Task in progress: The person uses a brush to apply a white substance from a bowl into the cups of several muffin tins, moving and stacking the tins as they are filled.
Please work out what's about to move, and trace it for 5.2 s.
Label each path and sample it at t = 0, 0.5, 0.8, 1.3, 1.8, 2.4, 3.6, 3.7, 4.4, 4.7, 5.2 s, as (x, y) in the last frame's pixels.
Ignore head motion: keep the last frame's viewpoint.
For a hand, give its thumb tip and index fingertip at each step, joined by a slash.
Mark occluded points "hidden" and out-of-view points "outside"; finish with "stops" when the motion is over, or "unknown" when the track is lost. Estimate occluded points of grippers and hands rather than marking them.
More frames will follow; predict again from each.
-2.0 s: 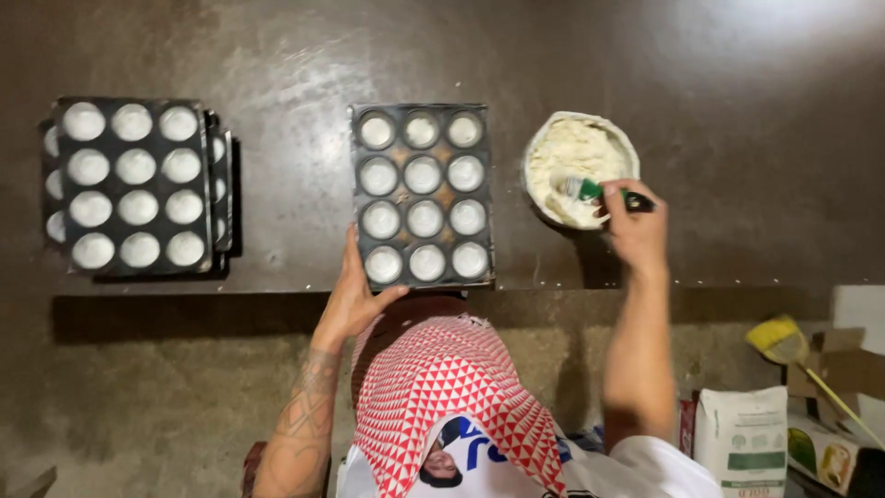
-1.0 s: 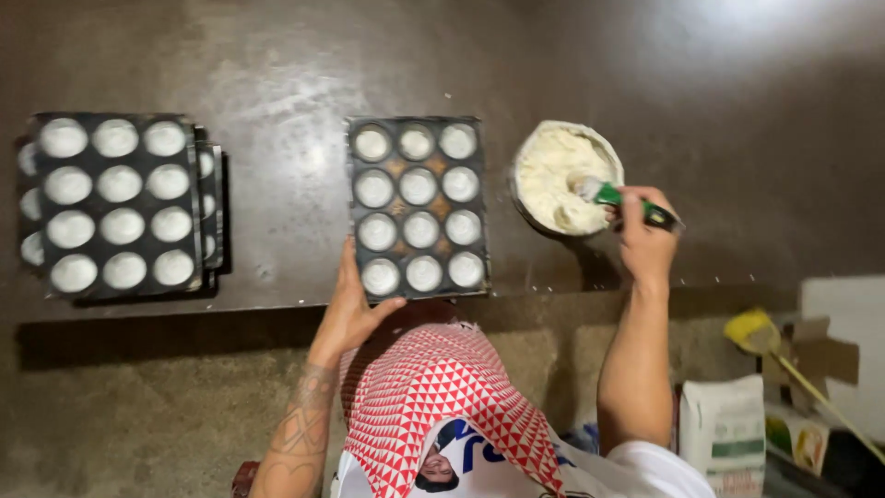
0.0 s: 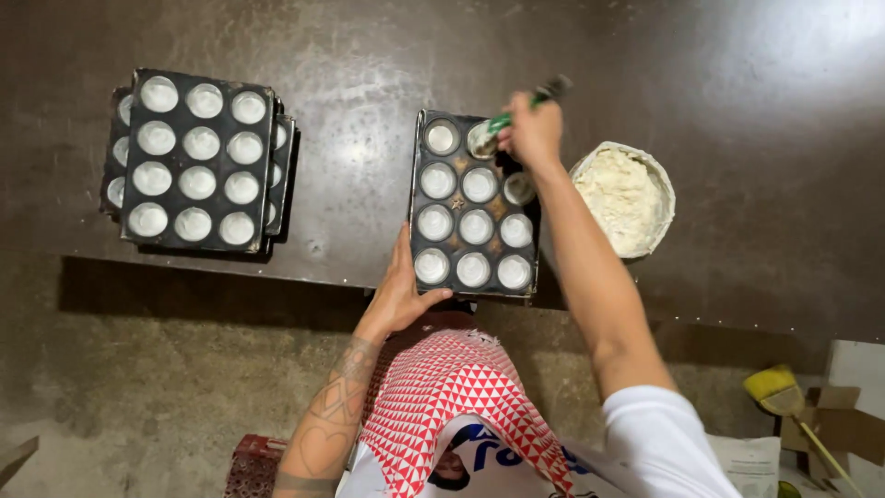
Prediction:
green-handled brush: (509, 119) (671, 228) (636, 228) (465, 155) (582, 185) (638, 218) (559, 215) (561, 209) (583, 211) (563, 209) (568, 271)
dark twelve-cup muffin tin: (477, 205) (477, 205) (477, 205) (477, 205) (477, 205) (477, 205) (486, 202) (482, 197) (235, 150) (232, 154) (266, 158)
left hand: (448, 295)/(400, 223) (453, 298)/(406, 227) (449, 299)/(402, 227) (454, 298)/(406, 227) (453, 297)/(406, 225) (451, 297)/(405, 225) (427, 268)/(419, 252) (422, 263)/(419, 246) (299, 208)/(285, 199) (306, 213)/(290, 206) (289, 243)/(272, 237)
right hand: (510, 96)/(504, 114) (681, 222)/(680, 224) (647, 219)/(641, 224) (486, 178)/(459, 158) (612, 192)/(596, 182) (647, 218)/(640, 212) (591, 240)/(575, 219) (602, 235)/(583, 213) (625, 247)/(610, 216) (603, 240)/(587, 217) (608, 288)/(589, 274)

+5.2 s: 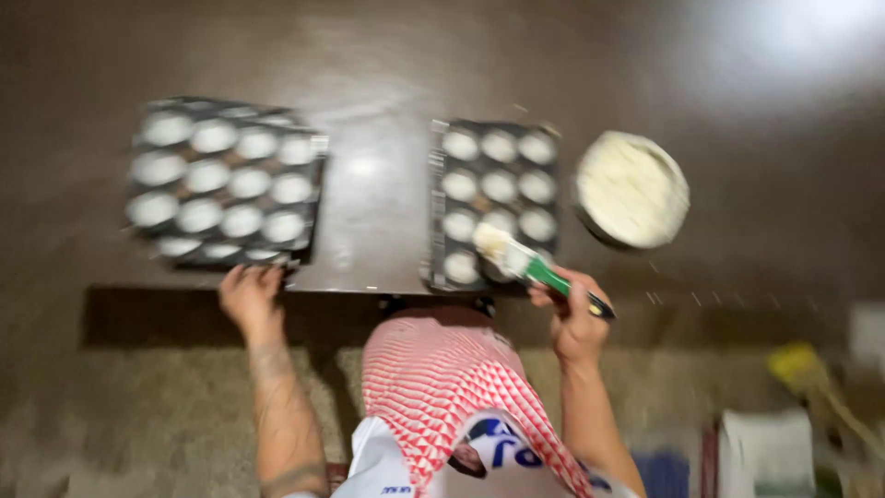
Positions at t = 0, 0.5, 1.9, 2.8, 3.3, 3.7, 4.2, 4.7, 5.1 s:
green-handled brush: (539, 271) (523, 285) (578, 248) (645, 252) (565, 238) (429, 285) (578, 253) (626, 224) (506, 238)
dark twelve-cup muffin tin: (228, 180) (169, 175) stops
left hand: (259, 265)/(241, 259) (434, 287)/(376, 220) (433, 296)/(381, 222) (436, 295)/(387, 225) (430, 293)/(380, 231) (430, 290)/(382, 230) (434, 292)/(376, 233) stops
right hand: (579, 285)/(560, 273) (541, 317)/(525, 300) (589, 274)/(586, 254) (658, 254)/(651, 249) (579, 254)/(575, 241) (438, 300)/(424, 286) (603, 254)/(594, 248) (627, 227)/(625, 224) (518, 265)/(508, 246)

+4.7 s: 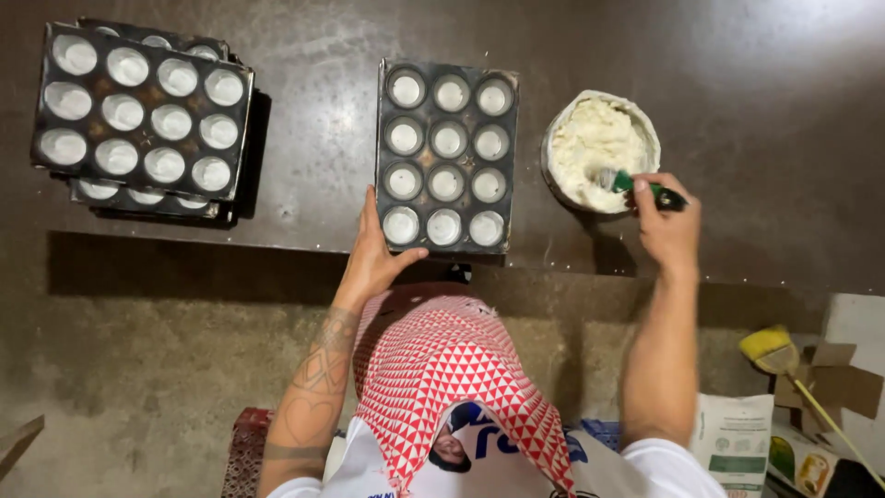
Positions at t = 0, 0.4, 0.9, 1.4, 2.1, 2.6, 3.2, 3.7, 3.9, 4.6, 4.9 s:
green-handled brush: (631, 184) (499, 198) (605, 200) (605, 178) (472, 173) (609, 177) (430, 207) (497, 177) (622, 173) (537, 165) (507, 125)
right hand: (631, 187)/(629, 184) (511, 227)/(501, 206) (643, 212)/(622, 197) (609, 180)/(604, 179) (495, 151)/(475, 161) (619, 176)/(618, 176) (485, 236)/(430, 219) (533, 181)/(510, 175) (637, 177)/(632, 173) (556, 196)/(543, 174) (511, 100)/(509, 123)

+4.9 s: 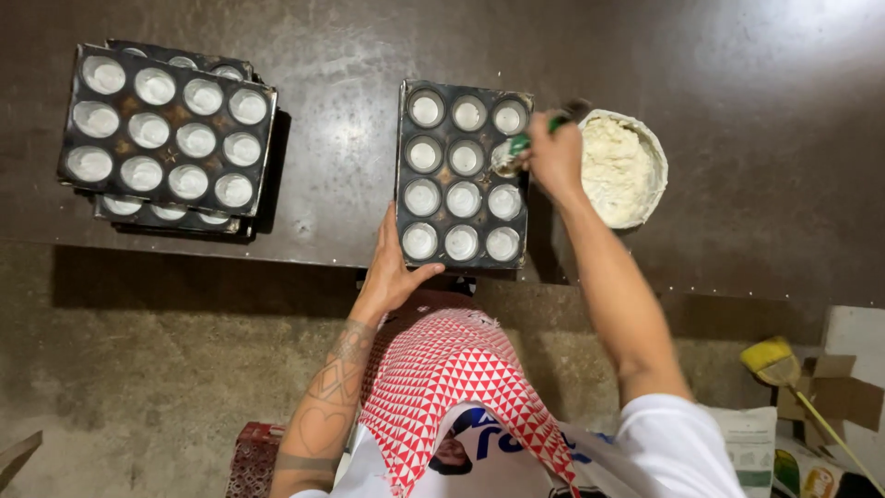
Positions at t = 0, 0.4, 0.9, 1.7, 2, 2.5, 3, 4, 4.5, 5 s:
green-handled brush: (526, 142) (659, 198) (583, 182) (610, 188) (611, 191) (485, 184) (475, 146) (577, 158) (554, 122) (620, 186)
right hand: (530, 120)/(527, 141) (674, 205)/(667, 200) (596, 202)/(593, 185) (641, 197)/(625, 186) (618, 187)/(618, 188) (531, 218)/(486, 193) (512, 135)/(483, 139) (597, 197)/(578, 169) (590, 106)/(562, 108) (624, 186)/(620, 187)

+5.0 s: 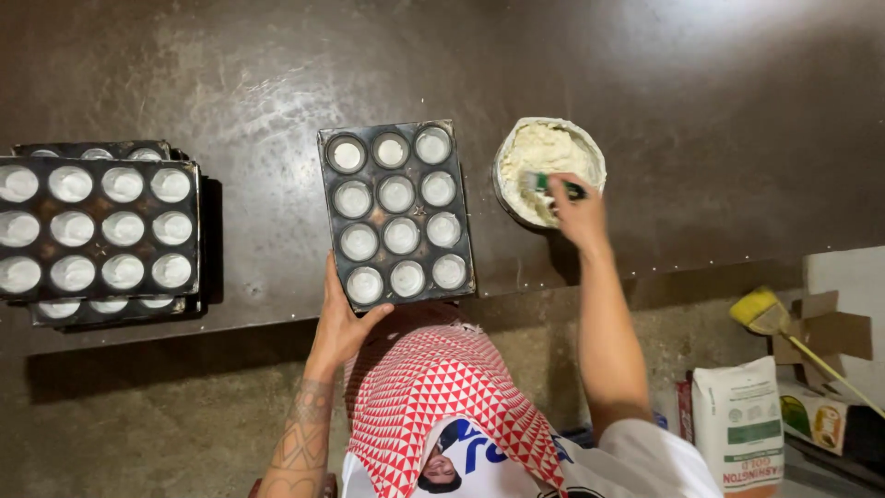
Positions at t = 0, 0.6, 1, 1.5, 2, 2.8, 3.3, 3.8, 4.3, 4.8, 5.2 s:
green-handled brush: (549, 184) (417, 168) (423, 128) (548, 176) (396, 183) (470, 232) (470, 245) (528, 235) (496, 234) (496, 235) (491, 241)
dark twelve-cup muffin tin: (398, 214) (398, 214) (398, 214) (398, 214) (398, 214) (398, 214) (401, 204) (236, 223) (120, 233) (124, 238) (113, 228)
left hand: (391, 306)/(329, 248) (393, 307)/(328, 248) (390, 304)/(323, 249) (389, 306)/(326, 249) (391, 307)/(326, 251) (390, 311)/(329, 261) (360, 293)/(346, 276) (178, 316)/(179, 314) (73, 300)/(82, 291) (43, 276)/(23, 271) (59, 310)/(31, 317)
right hand: (552, 183)/(550, 184) (458, 197)/(421, 181) (445, 104)/(424, 115) (555, 174)/(553, 179) (434, 211)/(400, 190) (506, 233)/(484, 226) (499, 244)/(478, 236) (567, 249)/(542, 228) (528, 242)/(509, 224) (528, 243)/(510, 226) (519, 244)/(504, 228)

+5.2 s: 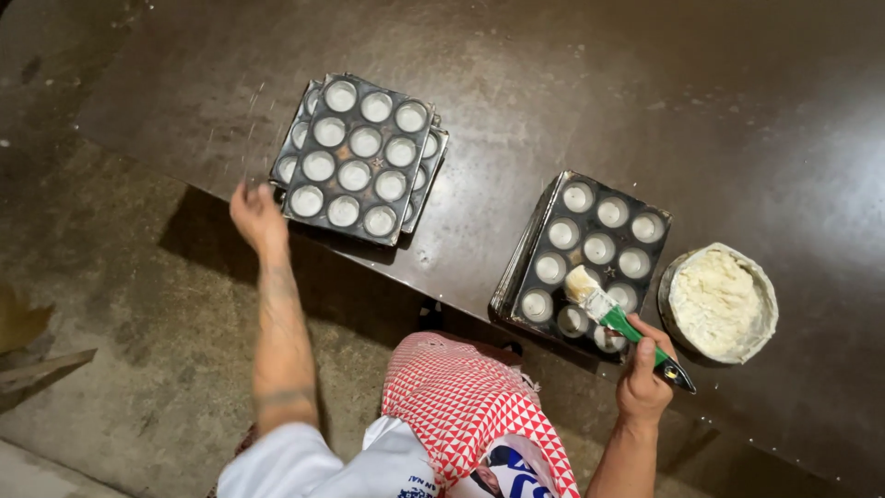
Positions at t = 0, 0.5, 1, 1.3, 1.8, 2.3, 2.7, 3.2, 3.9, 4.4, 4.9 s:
green-handled brush: (619, 322) (625, 344) (713, 352) (687, 318) (622, 357) (671, 369) (700, 327) (594, 339) (713, 365) (713, 347) (523, 314)
left hand: (264, 185)/(242, 179) (300, 209)/(290, 209) (510, 326)/(478, 254) (507, 323)/(482, 251) (523, 327)/(498, 256) (522, 327)/(498, 257) (513, 325)/(491, 254) (514, 327)/(490, 255) (519, 326)/(499, 257) (515, 321)/(496, 250) (505, 320)/(491, 251)
right hand: (649, 338)/(635, 319) (663, 373)/(640, 348) (721, 356)/(718, 353) (692, 313)/(693, 315) (641, 397)/(619, 372) (708, 390)/(679, 371) (701, 323)/(703, 322) (624, 387)/(593, 353) (732, 380)/(723, 368) (737, 338)/(723, 343) (532, 331)/(522, 316)

